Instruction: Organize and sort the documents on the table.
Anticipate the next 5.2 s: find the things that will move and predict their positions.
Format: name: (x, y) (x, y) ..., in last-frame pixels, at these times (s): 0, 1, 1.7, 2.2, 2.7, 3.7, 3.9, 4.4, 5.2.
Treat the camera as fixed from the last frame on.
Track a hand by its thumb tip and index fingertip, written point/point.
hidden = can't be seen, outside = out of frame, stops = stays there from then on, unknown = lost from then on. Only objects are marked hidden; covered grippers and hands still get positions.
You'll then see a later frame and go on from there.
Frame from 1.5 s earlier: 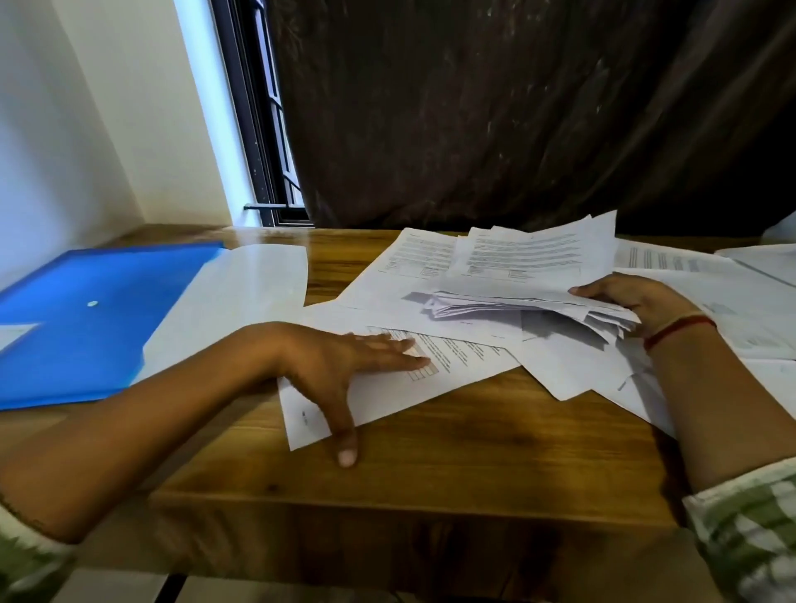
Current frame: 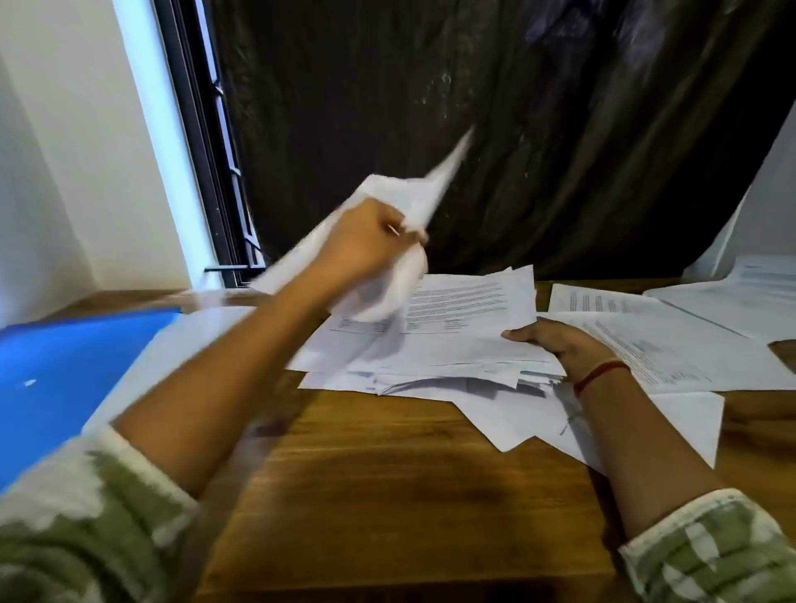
stack of printed papers: (454, 329) (456, 317) (430, 351) (395, 358) (390, 357) (456, 363) (455, 364) (448, 376) (437, 374)
printed white sheet: (373, 236) (462, 305) hidden hidden hidden hidden hidden hidden hidden
printed white sheet: (672, 351) (672, 351) (642, 350) (622, 345) (641, 324) (462, 357) (454, 354) hidden hidden
printed white sheet: (603, 301) (603, 301) (603, 301) (603, 301) (603, 301) (603, 301) (603, 301) (443, 319) (414, 343)
left hand: (414, 227)/(392, 248) (419, 289)/(379, 281) (393, 347)/(396, 329) (364, 345)/(364, 315) (358, 343)/(355, 320) (411, 350)/(405, 320) (409, 347)/(404, 317) (399, 344)/(401, 326) (399, 317)/(397, 317)
right hand: (504, 333)/(508, 332) (492, 330)/(497, 306) (590, 388)/(622, 358) (649, 370)/(672, 363) (594, 334)/(606, 336) (548, 342)/(553, 338) (538, 337)/(555, 327) (388, 261)/(401, 284) (433, 374)/(431, 377)

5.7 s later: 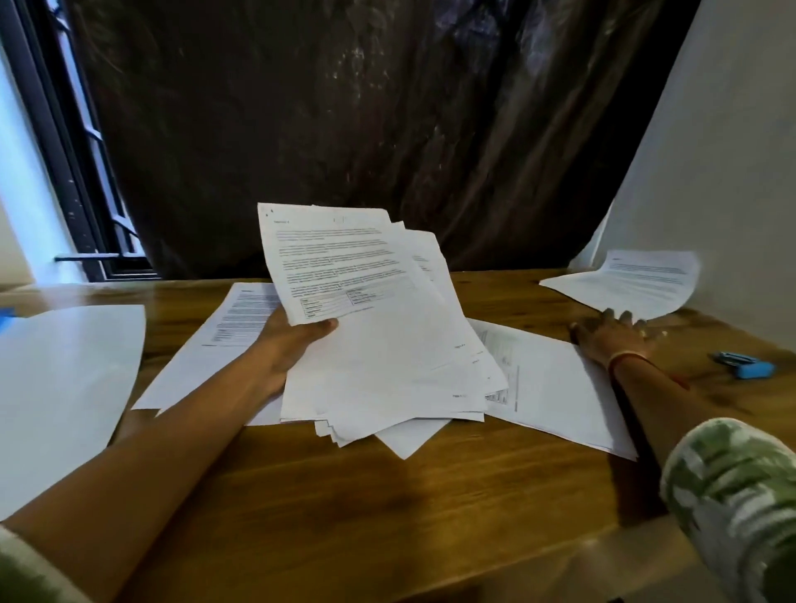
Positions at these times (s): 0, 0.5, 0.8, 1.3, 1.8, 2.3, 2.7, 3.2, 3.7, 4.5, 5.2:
stack of printed papers: (379, 329) (380, 345) (383, 344) (384, 338) (356, 370) (372, 363) (373, 359) (375, 354) (363, 370) (334, 353) (373, 365)
printed white sheet: (367, 317) (375, 325) (380, 327) (375, 326) hidden hidden hidden hidden hidden hidden hidden
curled printed white sheet: (632, 283) (632, 283) (614, 287) (568, 294) (357, 349) (372, 372) (370, 365) (371, 357) hidden hidden hidden
few printed white sheets: (547, 383) (547, 383) (547, 383) (547, 383) (547, 383) (549, 382) (548, 362) (423, 173) (400, 341) (414, 375) (482, 288)
left hand: (340, 324)/(331, 294) (341, 331)/(332, 298) (344, 327)/(336, 297) (342, 334)/(331, 304) (310, 309)/(326, 320) (330, 346)/(332, 328) (325, 339)/(330, 321) (315, 348)/(315, 322) (310, 334)/(316, 314) (329, 313)/(321, 309) (328, 339)/(318, 308)
right hand: (572, 324)/(609, 314) (581, 316)/(616, 311) (568, 313)/(596, 308) (535, 306)/(545, 299) (427, 409)/(401, 401) (527, 360)/(547, 331) (551, 311)/(565, 293) (527, 141)/(532, 159) (460, 325)/(468, 332) (448, 350)/(445, 339) (510, 304)/(502, 298)

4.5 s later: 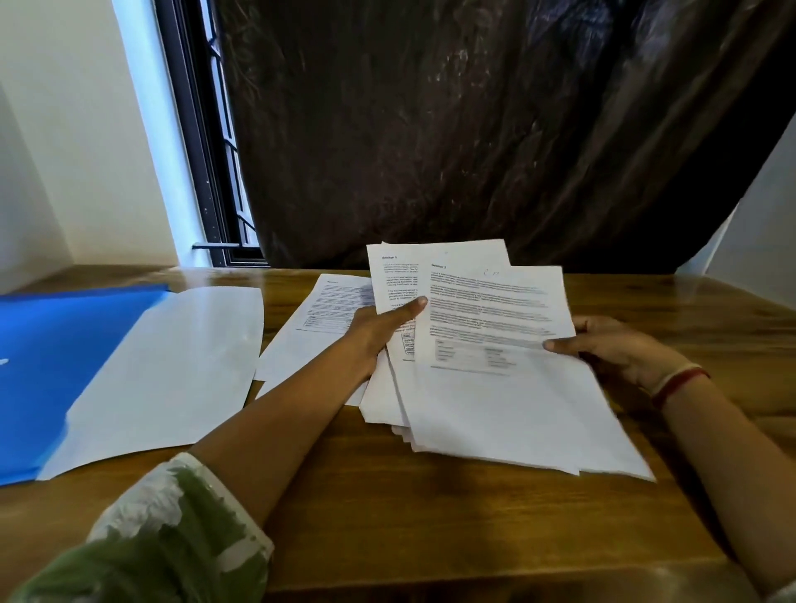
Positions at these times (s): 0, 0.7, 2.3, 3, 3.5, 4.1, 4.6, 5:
stack of printed papers: (429, 342) (466, 357) (453, 374) (434, 317) (339, 259) (392, 339) (400, 349) (310, 227)
few printed white sheets: (510, 370) (586, 289) (463, 348) hidden hidden hidden hidden hidden
printed white sheet: (505, 433) (505, 433) (505, 433) (505, 433) (491, 363) (573, 234) (408, 328) (300, 219)
left hand: (428, 304)/(418, 300) (426, 328)/(415, 299) (394, 267)/(398, 286) (397, 295)/(395, 273) (304, 282)/(303, 260) (351, 318)/(351, 311) (367, 325)/(361, 311) (292, 282)/(297, 274)
right hand: (543, 350)/(539, 339) (615, 308)/(604, 301) (501, 328)/(502, 310) (548, 271)/(529, 273) (508, 359)/(544, 343) (592, 281)/(613, 267) (455, 327)/(455, 316) (506, 306)/(503, 300)

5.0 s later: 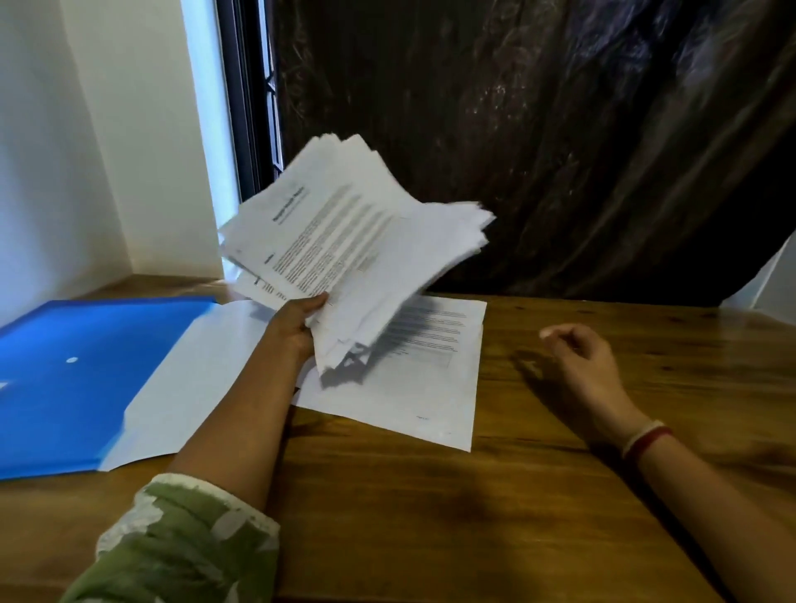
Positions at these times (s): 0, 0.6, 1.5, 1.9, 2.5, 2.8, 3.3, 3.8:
stack of printed papers: (348, 249) (353, 274) (431, 376) (433, 385) (447, 305) (453, 372) (466, 360) (440, 367)
printed white sheet: (342, 242) (345, 265) (432, 370) hidden hidden hidden hidden hidden
printed white sheet: (404, 370) (463, 342) (525, 252) (436, 347) (461, 285) (461, 353) (469, 341) (443, 357)
left hand: (328, 300)/(334, 292) (320, 306)/(330, 305) (388, 343)/(347, 294) (361, 297)/(375, 318) (389, 296)/(399, 297) (405, 340)/(401, 330) (406, 311)/(409, 301) (356, 307)/(330, 311)
right hand: (537, 334)/(534, 328) (517, 388)/(515, 380) (550, 324)/(557, 306) (523, 393)/(486, 379) (533, 333)/(514, 325) (527, 359)/(517, 362) (515, 348)/(501, 343) (480, 375)/(478, 367)

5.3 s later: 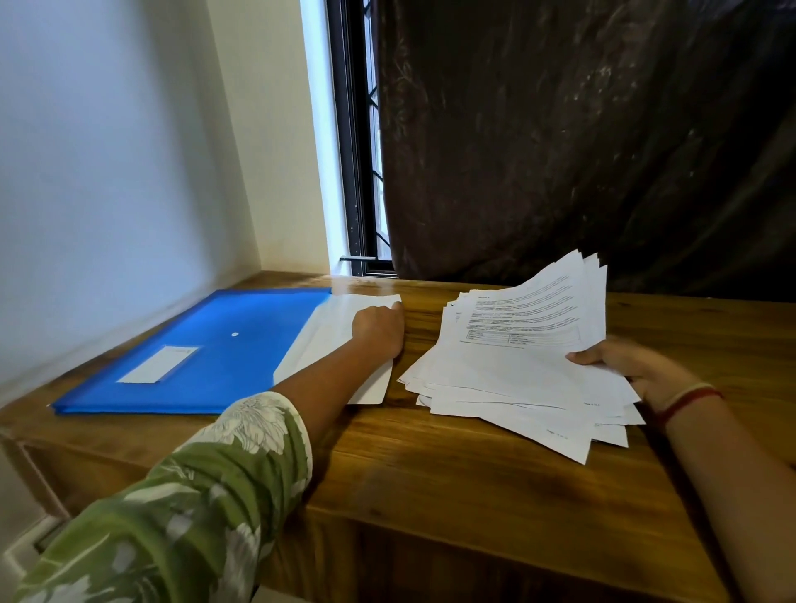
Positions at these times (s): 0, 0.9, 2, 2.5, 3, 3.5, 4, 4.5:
stack of printed papers: (522, 354) (524, 356) (506, 345) (508, 348) (583, 131) (544, 259) (555, 234) (544, 254)
blue plastic folder with white flap: (243, 351) (224, 353) (218, 342) stops
printed white sheet: (525, 342) (527, 343) (511, 333) (511, 336) (599, 129) (539, 266) (546, 248) (535, 264)
left hand: (401, 331)/(396, 301) (277, 332)/(259, 300) (454, 322)/(454, 312) (457, 323)/(458, 308) (488, 181)/(472, 163) (483, 211)/(439, 175) (476, 229)/(476, 204) (496, 117)/(461, 128)
right hand: (568, 360)/(563, 348) (569, 361)/(561, 348) (557, 343)/(554, 321) (550, 347)/(551, 309) (624, 231)/(666, 188) (598, 253)/(626, 226) (599, 248)/(631, 206) (576, 262)/(608, 231)

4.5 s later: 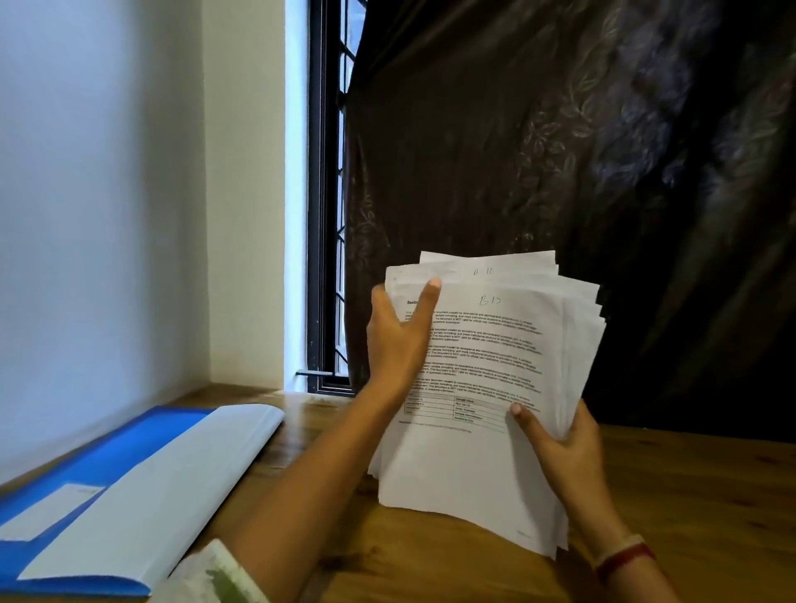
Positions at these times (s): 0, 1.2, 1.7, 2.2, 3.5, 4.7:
stack of printed papers: (483, 398) (464, 427) (471, 425) (468, 450) (490, 467) (517, 470)
printed white sheet: (475, 408) (460, 431) (467, 429) (468, 450) (487, 461) (630, 433)
left hand: (435, 281)/(408, 282) (481, 252)/(463, 226) (587, 334)/(560, 294) (407, 321)/(420, 349) (445, 477)/(452, 442) (499, 448)/(501, 435)
right hand: (512, 406)/(537, 378) (496, 429)/(505, 403) (494, 432)/(501, 395) (507, 443)/(503, 409) (544, 475)/(543, 442) (732, 459)/(713, 457)

